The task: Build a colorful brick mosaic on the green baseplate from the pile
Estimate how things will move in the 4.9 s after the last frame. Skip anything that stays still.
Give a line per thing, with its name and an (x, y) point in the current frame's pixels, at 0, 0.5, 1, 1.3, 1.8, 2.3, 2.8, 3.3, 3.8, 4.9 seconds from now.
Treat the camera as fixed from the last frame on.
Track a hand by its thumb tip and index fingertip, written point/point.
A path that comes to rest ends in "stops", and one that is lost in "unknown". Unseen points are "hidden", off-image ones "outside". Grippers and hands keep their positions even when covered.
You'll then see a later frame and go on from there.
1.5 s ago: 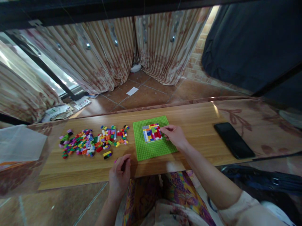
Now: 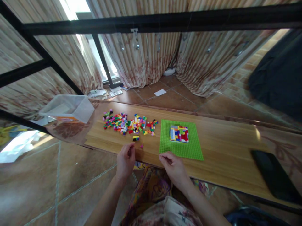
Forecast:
long yellow brick: (136, 137) (136, 137) (137, 137) (137, 136) (137, 136) (137, 136) (137, 135) (137, 136) (139, 137) (158, 139)
left hand: (134, 148)/(136, 144) (131, 136)/(132, 135) (138, 140)/(138, 136) (138, 139)/(137, 136) (138, 139)/(137, 136) (138, 139)/(137, 136) (138, 138)/(137, 135) (138, 139)/(137, 135) (138, 138)/(138, 137) (158, 142)/(156, 141)
right hand: (161, 157)/(158, 158) (140, 147)/(140, 149) (173, 152)/(169, 151) (195, 139)/(192, 138) (188, 133)/(189, 132) (189, 132)/(188, 133) (187, 131)/(186, 132) (187, 131)/(185, 133) (201, 138)/(196, 140) (161, 144)/(159, 141)

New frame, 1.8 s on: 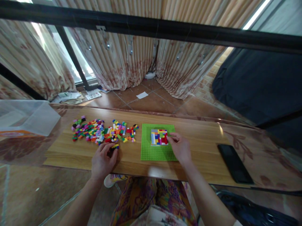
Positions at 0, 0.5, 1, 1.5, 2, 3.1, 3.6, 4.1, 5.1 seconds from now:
long yellow brick: (116, 146) (115, 145) (115, 145) (115, 145) (118, 146) (136, 148) (148, 154) (145, 156) (107, 158)
small blue-purple brick: hidden hidden hidden hidden hidden (140, 150) (146, 154) (153, 159) hidden
left hand: (117, 149)/(115, 145) (117, 149)/(115, 145) (117, 149)/(115, 145) (117, 149)/(115, 145) (117, 148)/(116, 146) (136, 152)/(135, 150) (150, 159)/(149, 158) (148, 157)/(146, 155) (110, 153)/(112, 151)
right hand: (168, 137)/(168, 135) (168, 136)/(168, 137) (166, 135)/(166, 136) (166, 135)/(165, 137) (178, 141)/(175, 143) (139, 153)/(138, 150) (151, 158)/(148, 159) (155, 160)/(151, 159) (171, 141)/(169, 143)

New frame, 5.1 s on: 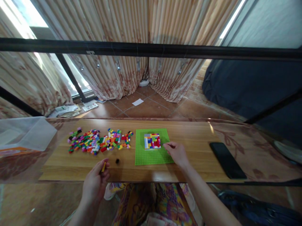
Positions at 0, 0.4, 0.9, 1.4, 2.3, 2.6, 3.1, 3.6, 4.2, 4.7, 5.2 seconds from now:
small blue-purple brick: hidden hidden hidden hidden hidden hidden (151, 166) (161, 140) hidden hidden hidden
left hand: (106, 162)/(108, 160) (108, 162)/(109, 160) (109, 163)/(109, 162) (109, 163)/(109, 162) (145, 170)/(145, 178) (147, 169)/(147, 177) (151, 164)/(151, 173) (144, 160)/(144, 162) stops
right hand: (164, 144)/(163, 147) (160, 142)/(160, 145) (161, 143)/(162, 147) (161, 143)/(161, 145) (146, 174)/(147, 178) (148, 173)/(146, 175) (154, 167)/(150, 167) (161, 142)/(159, 141) (161, 141)/(158, 141) stops

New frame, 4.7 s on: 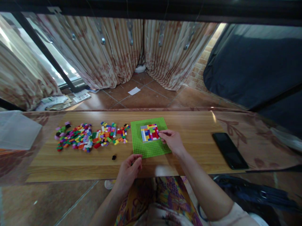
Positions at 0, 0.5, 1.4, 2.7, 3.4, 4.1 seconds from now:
small green brick: hidden hidden (141, 172) (160, 139) hidden hidden
left hand: (143, 158)/(143, 158) (141, 157)/(142, 157) (135, 160)/(148, 158) (150, 159)/(152, 156) stops
right hand: (158, 133)/(158, 134) (159, 133)/(160, 134) (144, 174)/(139, 172) (163, 141)/(159, 140) (161, 139)/(159, 139) (160, 137)/(160, 138)

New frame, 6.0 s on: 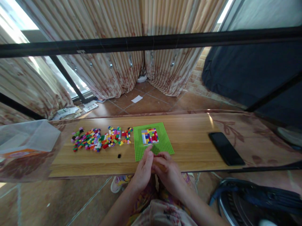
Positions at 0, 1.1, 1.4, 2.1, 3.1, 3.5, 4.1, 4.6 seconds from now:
long yellow brick: hidden (158, 164) (145, 162) (128, 154) stops
left hand: (150, 154)/(154, 147) (122, 162)/(121, 159) (120, 157)/(121, 157) (120, 156)/(122, 154) stops
right hand: (154, 166)/(149, 163) (158, 161)/(158, 160) (144, 162)/(142, 158) (129, 144)/(128, 146) (161, 141)/(160, 141) (159, 140)/(158, 141) stops

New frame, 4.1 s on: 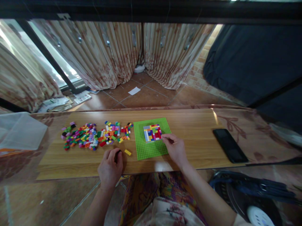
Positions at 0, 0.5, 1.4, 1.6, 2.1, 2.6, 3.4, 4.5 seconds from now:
long yellow brick: (128, 152) (128, 152) (128, 152) (128, 152) (128, 152) (125, 153) (159, 154) hidden
right hand: (163, 138)/(161, 137) (162, 137)/(161, 136) (167, 139)/(165, 138) (165, 150)/(161, 149) (159, 157)/(156, 156) (127, 154)/(124, 154) (162, 153)/(159, 150) (157, 135)/(155, 138)

